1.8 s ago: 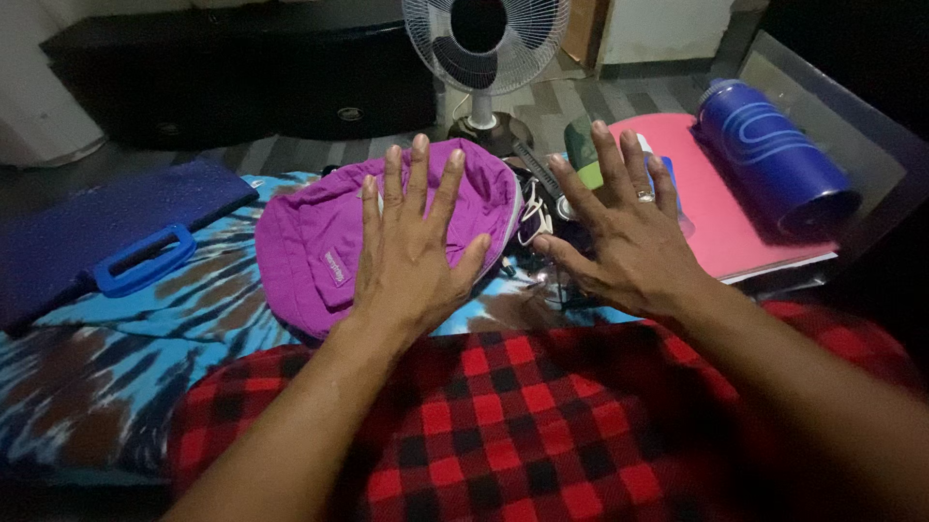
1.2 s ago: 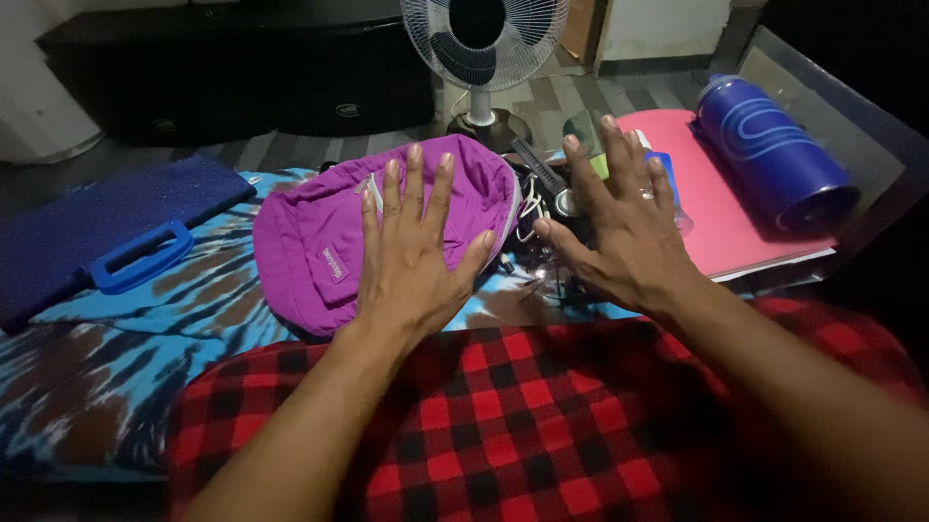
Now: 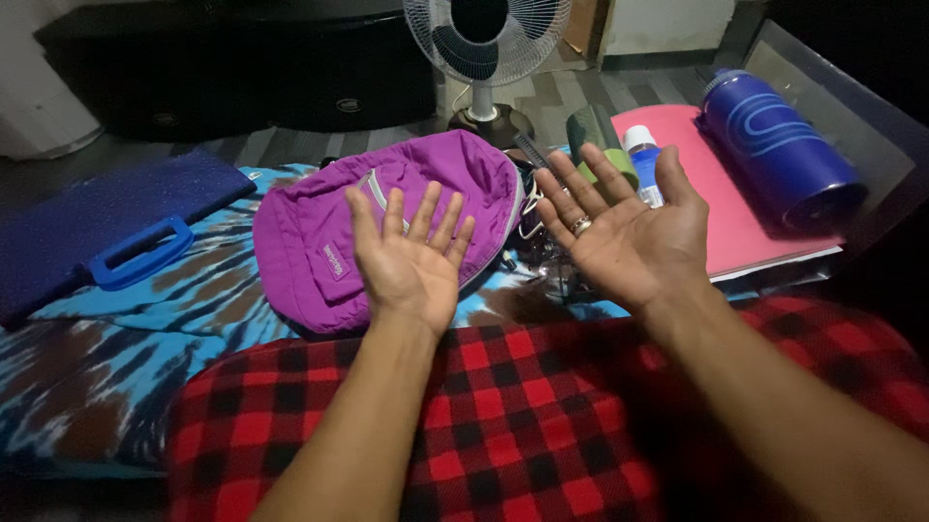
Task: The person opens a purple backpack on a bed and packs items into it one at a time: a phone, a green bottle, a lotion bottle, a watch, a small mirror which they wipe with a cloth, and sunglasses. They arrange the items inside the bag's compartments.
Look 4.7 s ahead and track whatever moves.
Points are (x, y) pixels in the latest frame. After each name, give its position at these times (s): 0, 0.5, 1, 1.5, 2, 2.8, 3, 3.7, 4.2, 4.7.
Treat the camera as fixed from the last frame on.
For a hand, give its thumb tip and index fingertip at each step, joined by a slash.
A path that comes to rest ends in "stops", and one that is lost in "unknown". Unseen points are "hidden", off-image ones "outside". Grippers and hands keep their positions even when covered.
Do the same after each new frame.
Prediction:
purple backpack: (380, 229) (380, 229) (380, 229) (380, 229) (380, 229) (387, 229) (387, 229) (379, 245) (382, 253) (389, 270)
left hand: (347, 191)/(395, 188) (353, 197)/(416, 187) (329, 187)/(406, 180) (396, 200)/(409, 189) (364, 178)/(423, 189) (507, 243)/(461, 195) (492, 255)/(479, 232) (456, 296)/(451, 275) (438, 166)/(403, 165) (400, 215)/(391, 201)
right hand: (676, 146)/(582, 147) (665, 156)/(608, 173) (678, 141)/(586, 145) (641, 161)/(623, 179) (653, 152)/(610, 187) (639, 179)/(571, 202) (622, 181)/(553, 204) (472, 193)/(473, 206) (491, 268)/(481, 255) (509, 234)/(515, 236)

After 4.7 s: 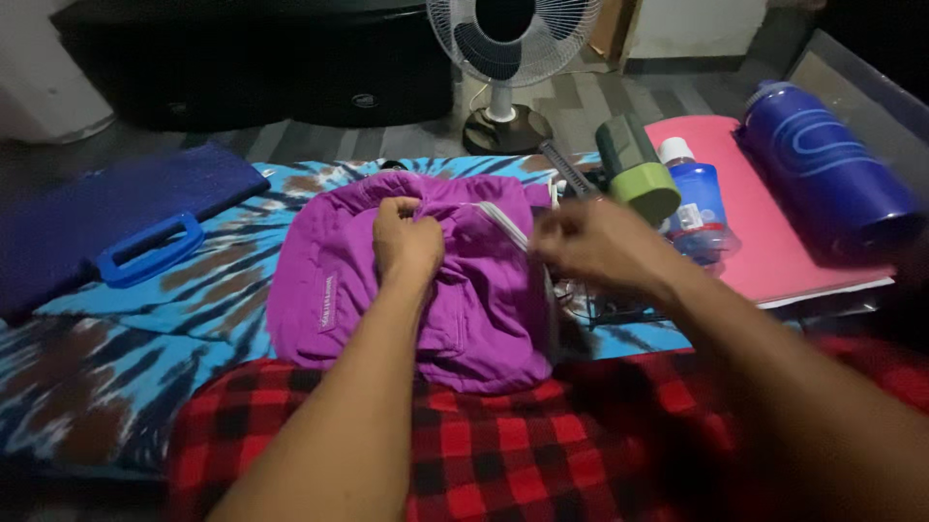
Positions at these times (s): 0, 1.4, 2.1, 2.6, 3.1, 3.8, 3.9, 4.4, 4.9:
purple backpack: (412, 281) (436, 297) (430, 283) (429, 281) (425, 271) (432, 276) (430, 269) (430, 267) (417, 264)
left hand: (424, 221)/(415, 206) (418, 194)/(403, 192) (384, 169)/(390, 168) (435, 167)/(417, 185) (509, 173)/(522, 199) (418, 185)/(430, 224) (488, 254)/(467, 285) (476, 266)/(473, 271) (449, 226)/(440, 199)
right hand: (542, 251)/(547, 251) (427, 173)/(428, 171) (478, 154)/(482, 151) (570, 184)/(558, 192) (577, 207)/(569, 206) (535, 353)/(522, 359) (530, 348)/(517, 356) (507, 363)/(502, 358) (437, 376)/(450, 373)

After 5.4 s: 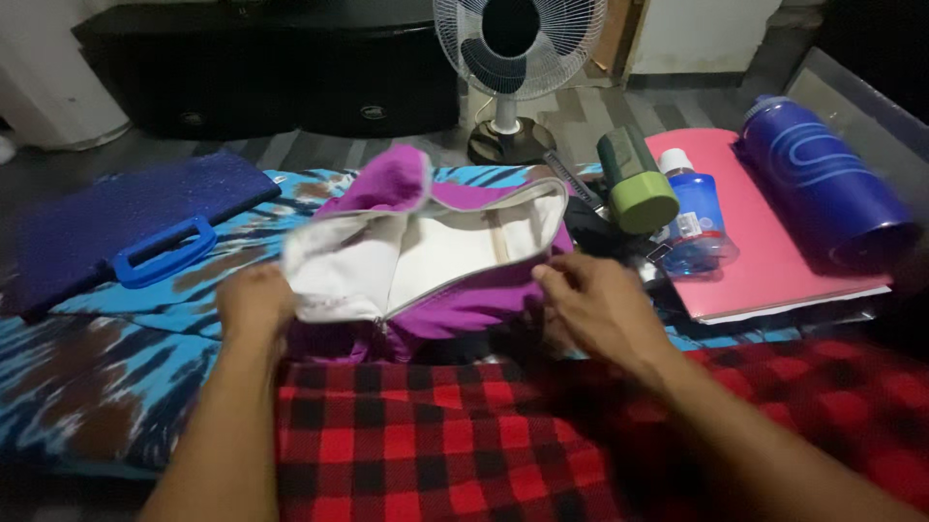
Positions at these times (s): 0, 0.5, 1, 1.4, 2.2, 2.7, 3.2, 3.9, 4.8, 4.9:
purple backpack: (425, 261) (413, 275) (425, 272) (435, 255) (397, 262) (407, 262) stops
left hand: (278, 263)/(284, 277) (475, 226)/(485, 195) (431, 288)/(422, 248) (327, 224)/(322, 203) (410, 328)/(408, 270) (394, 307)/(395, 311) (398, 295)/(401, 294) (437, 287)/(407, 308) (441, 283)/(424, 308) (433, 289)/(431, 303)
right hand: (540, 271)/(547, 270) (501, 223)/(503, 208) (454, 312)/(472, 260) (466, 321)/(479, 296) (450, 295)/(455, 278) (407, 320)/(418, 316) (411, 313)/(418, 334) (426, 312)/(425, 329) (438, 310)/(436, 329) (443, 303)/(440, 321)

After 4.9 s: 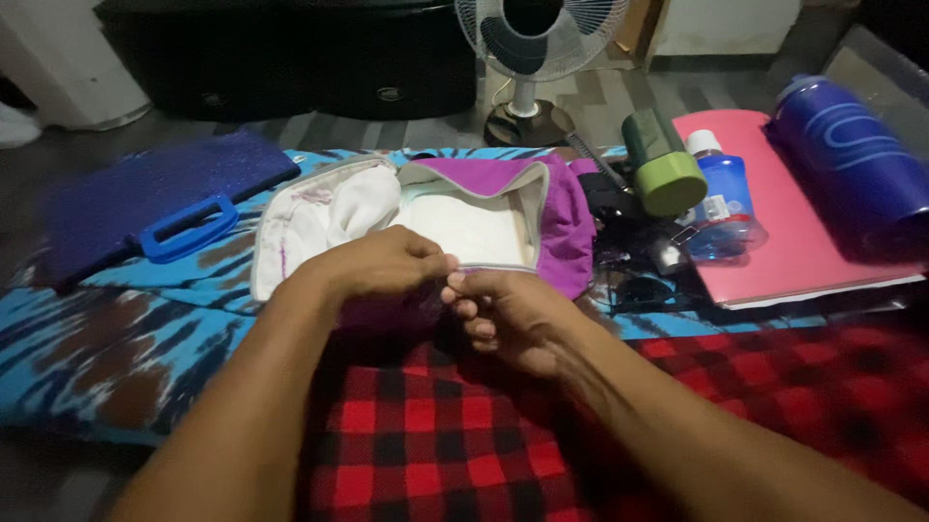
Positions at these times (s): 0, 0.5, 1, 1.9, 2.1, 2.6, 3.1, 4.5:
purple backpack: (424, 241) (424, 244) (425, 243) (391, 244) (398, 245) (400, 245) (392, 243) (389, 246)
black smartphone: hidden hidden hidden (355, 240) (352, 240) (356, 234) (325, 211) (504, 131)
left hand: (445, 267)/(444, 282) (447, 272)/(428, 281) (447, 237)/(434, 258) (320, 268)/(307, 207) (332, 263)/(330, 220) (375, 274)/(320, 242) (339, 224)/(312, 220) (397, 216)/(383, 209)
right hand: (456, 280)/(453, 298) (465, 279)/(464, 290) (467, 266)/(470, 301) (451, 298)/(431, 264) (444, 265)/(432, 249) (457, 298)/(452, 292) (440, 293)/(432, 262) (519, 126)/(513, 121)

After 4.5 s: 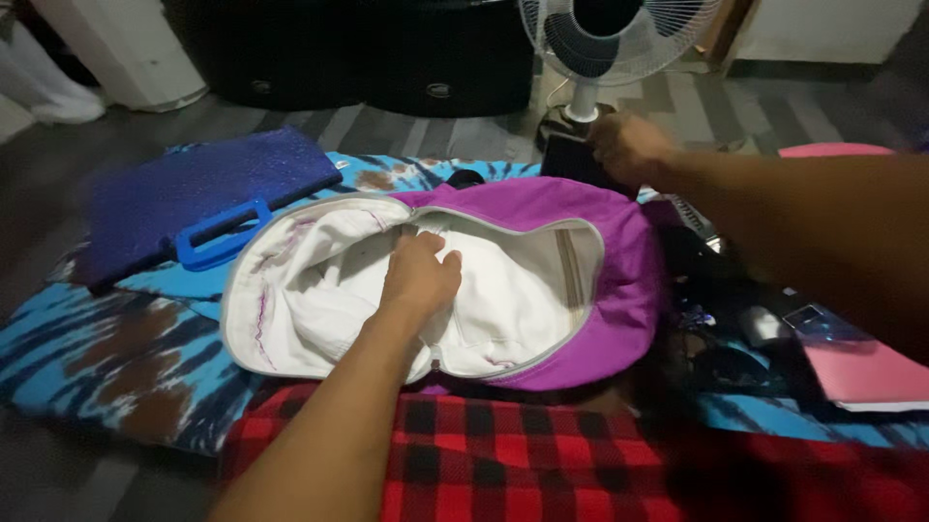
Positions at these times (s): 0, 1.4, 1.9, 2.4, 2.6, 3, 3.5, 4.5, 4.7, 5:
purple backpack: (443, 287) (391, 245) (391, 276) (355, 235) (357, 245) (352, 237) (413, 235) (426, 285) (432, 285) (418, 284)
black smartphone: (585, 162) (604, 219) (604, 219) (604, 219) (604, 219) (604, 219) (604, 219) hidden hidden hidden
left hand: (456, 255)/(439, 243) (368, 247)/(345, 198) (483, 375)/(442, 253) (389, 244)/(409, 232) (388, 250)/(411, 235) (367, 223)/(384, 209) (473, 205)/(462, 223) (414, 320)/(337, 249) (447, 292)/(412, 246) (456, 286)/(426, 261)
right hand: (598, 154)/(592, 147) (529, 247)/(520, 226) (538, 232)/(544, 210) (574, 225)/(565, 226) (548, 282)/(539, 283) (483, 289)/(473, 272) (426, 259)/(395, 276) (472, 358)/(488, 308) (483, 345)/(498, 322) (495, 256)/(499, 256)

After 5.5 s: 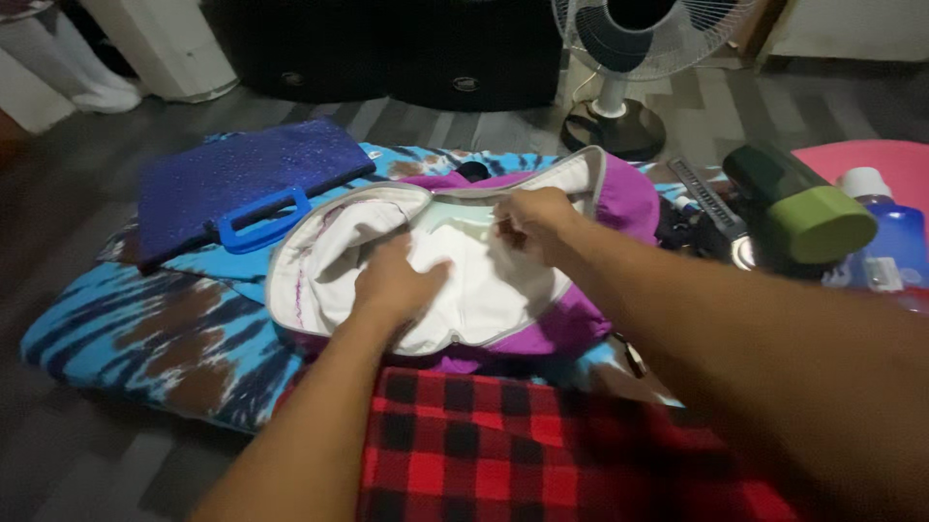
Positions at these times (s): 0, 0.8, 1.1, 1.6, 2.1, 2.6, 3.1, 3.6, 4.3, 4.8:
black smartphone: hidden hidden hidden hidden hidden hidden hidden hidden (606, 152) (603, 134)
pale mint comb: (464, 218) (515, 240) (483, 237) (486, 220) (415, 247) hidden hidden hidden hidden hidden
left hand: (449, 266)/(404, 234) (501, 249)/(496, 243) (470, 239)/(464, 236) (368, 244)/(333, 215) (378, 163)/(364, 169) (392, 191)/(365, 162) (517, 282)/(484, 249) (606, 165)/(594, 128) (598, 218)/(581, 204) (522, 235)/(499, 216)
right hand: (498, 207)/(499, 213) (574, 221)/(561, 226) (504, 218)/(496, 220) (497, 215)/(495, 223) (419, 266)/(420, 278) (452, 217)/(447, 218) (607, 131)/(613, 121) (611, 181)/(626, 171) (598, 145)/(612, 128) (609, 112)/(606, 123)

